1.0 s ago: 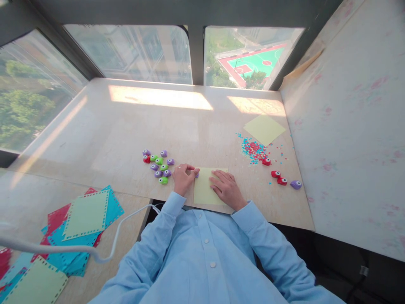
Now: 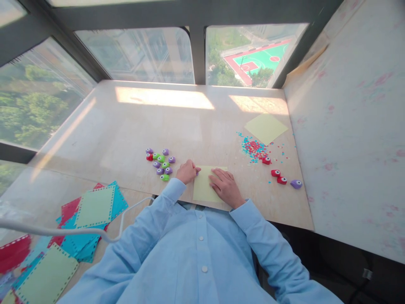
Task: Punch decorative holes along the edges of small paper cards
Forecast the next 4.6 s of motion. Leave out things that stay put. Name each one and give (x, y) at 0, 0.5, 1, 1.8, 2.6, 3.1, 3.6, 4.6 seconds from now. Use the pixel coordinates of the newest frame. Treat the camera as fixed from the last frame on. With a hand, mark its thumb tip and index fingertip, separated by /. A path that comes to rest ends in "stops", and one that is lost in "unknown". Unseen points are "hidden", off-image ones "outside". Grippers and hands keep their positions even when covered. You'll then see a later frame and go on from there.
purple craft punch: (196, 172) (193, 171) (188, 170) (172, 164) (169, 164) (164, 159) stops
left hand: (197, 169)/(194, 169) (195, 165)/(193, 168) (188, 164)/(188, 168) (172, 167)/(171, 161) (174, 174)/(175, 168) (174, 168)/(172, 162) (203, 174)/(201, 165) (196, 179)/(200, 175)
right hand: (211, 184)/(208, 178) (211, 183)/(208, 178) (213, 181)/(209, 177) (216, 178)/(211, 175) (216, 179)/(212, 175) (216, 178)/(211, 175) (227, 175)/(223, 172) (230, 185)/(226, 180)

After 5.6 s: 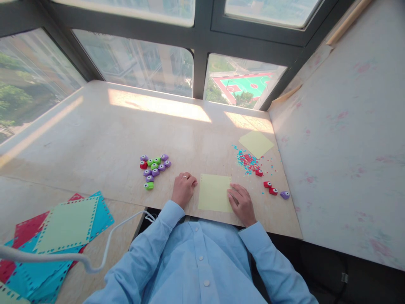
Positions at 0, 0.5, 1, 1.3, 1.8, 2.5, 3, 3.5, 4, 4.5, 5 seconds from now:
red craft punch: (259, 172) (259, 172) (259, 172) (259, 172) (259, 172) (259, 172) (259, 172) (259, 172) (253, 176) (231, 183) (229, 184)
left hand: (195, 182)/(196, 184) (197, 173)/(196, 176) (241, 167)/(235, 169) (245, 168)/(247, 162) (228, 174)/(228, 170) (219, 193)/(217, 179) (217, 193)/(219, 184) stops
right hand: (230, 195)/(226, 191) (230, 195)/(226, 191) (233, 192)/(228, 189) (234, 192)/(229, 188) (235, 191)/(230, 188) (227, 199)/(224, 191) (244, 195)/(243, 188) (261, 175)/(259, 168) (254, 177)/(252, 174) (235, 183)/(229, 183) (233, 184)/(227, 183)

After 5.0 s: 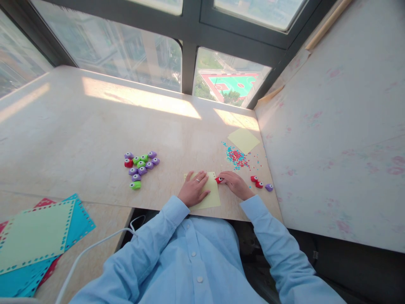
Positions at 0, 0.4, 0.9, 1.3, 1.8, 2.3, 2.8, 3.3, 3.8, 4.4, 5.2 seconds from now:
right hand: (223, 180)/(217, 179) (217, 182)/(213, 179) (219, 185)/(215, 182) (219, 185)/(215, 180) (220, 185)/(216, 180) (219, 178)/(221, 179) (215, 180)/(220, 181) (217, 182)/(220, 179) (217, 180)/(219, 178) (224, 178)/(225, 176) (222, 178)/(221, 178)

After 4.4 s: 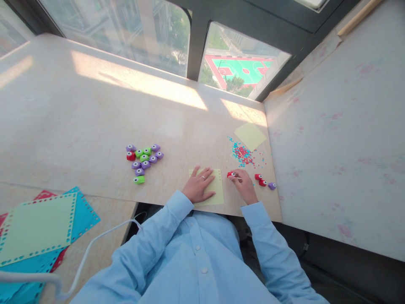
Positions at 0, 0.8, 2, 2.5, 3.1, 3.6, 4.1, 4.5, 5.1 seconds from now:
red craft punch: (230, 175) (228, 177) (226, 185) (194, 184) (188, 178) stops
left hand: (215, 193)/(216, 178) (215, 193)/(214, 178) (216, 179)/(217, 176) (197, 189)/(196, 180) (187, 181)/(189, 175) (189, 181)/(188, 175) (188, 181)/(188, 175) (189, 182)/(188, 176) (185, 180)/(187, 175)
right hand: (230, 175)/(230, 173) (228, 176)/(226, 175) (229, 187)/(226, 180) (216, 195)/(215, 185) (226, 199)/(227, 192) (222, 185)/(222, 186) (213, 179)/(208, 177) (219, 179)/(216, 176) (222, 180)/(218, 178)

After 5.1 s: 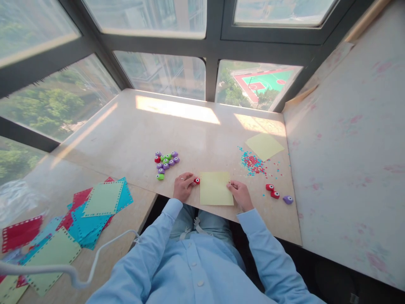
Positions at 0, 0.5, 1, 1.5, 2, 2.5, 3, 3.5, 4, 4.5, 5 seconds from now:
right hand: (227, 184)/(225, 183) (227, 185)/(225, 184) (228, 185)/(225, 185) (228, 186)/(226, 185) (228, 185)/(226, 185) (224, 185)/(223, 185) (215, 190)/(213, 183) (215, 189)/(213, 183) (217, 188)/(215, 182) (228, 187)/(225, 182) (229, 189)/(226, 185)

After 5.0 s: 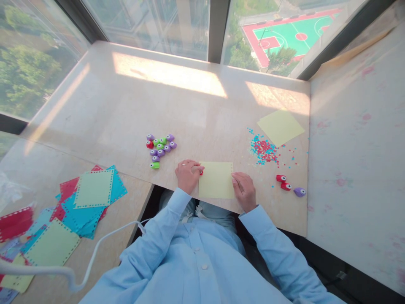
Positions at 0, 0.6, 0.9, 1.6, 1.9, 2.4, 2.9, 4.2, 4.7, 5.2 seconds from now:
pale yellow paper card: (216, 180) (216, 180) (216, 181) (215, 180) (215, 179) (220, 179) (221, 177) (221, 177) (224, 178) (224, 178)
left hand: (200, 166)/(199, 167) (201, 168)/(200, 162) (201, 167)/(200, 161) (198, 163)/(197, 156) (194, 163)/(198, 158) (197, 167)/(198, 170) (201, 163)/(203, 163) (205, 174)/(209, 170) (204, 174)/(208, 170) (205, 168)/(207, 166)
right hand: (235, 181)/(230, 176) (235, 181)/(230, 175) (234, 181)/(230, 176) (227, 184)/(222, 180) (228, 183)/(223, 180) (236, 185)/(233, 179) (240, 183)/(235, 175) (231, 185)/(228, 178) (233, 186)/(230, 179) (234, 186)/(233, 179)

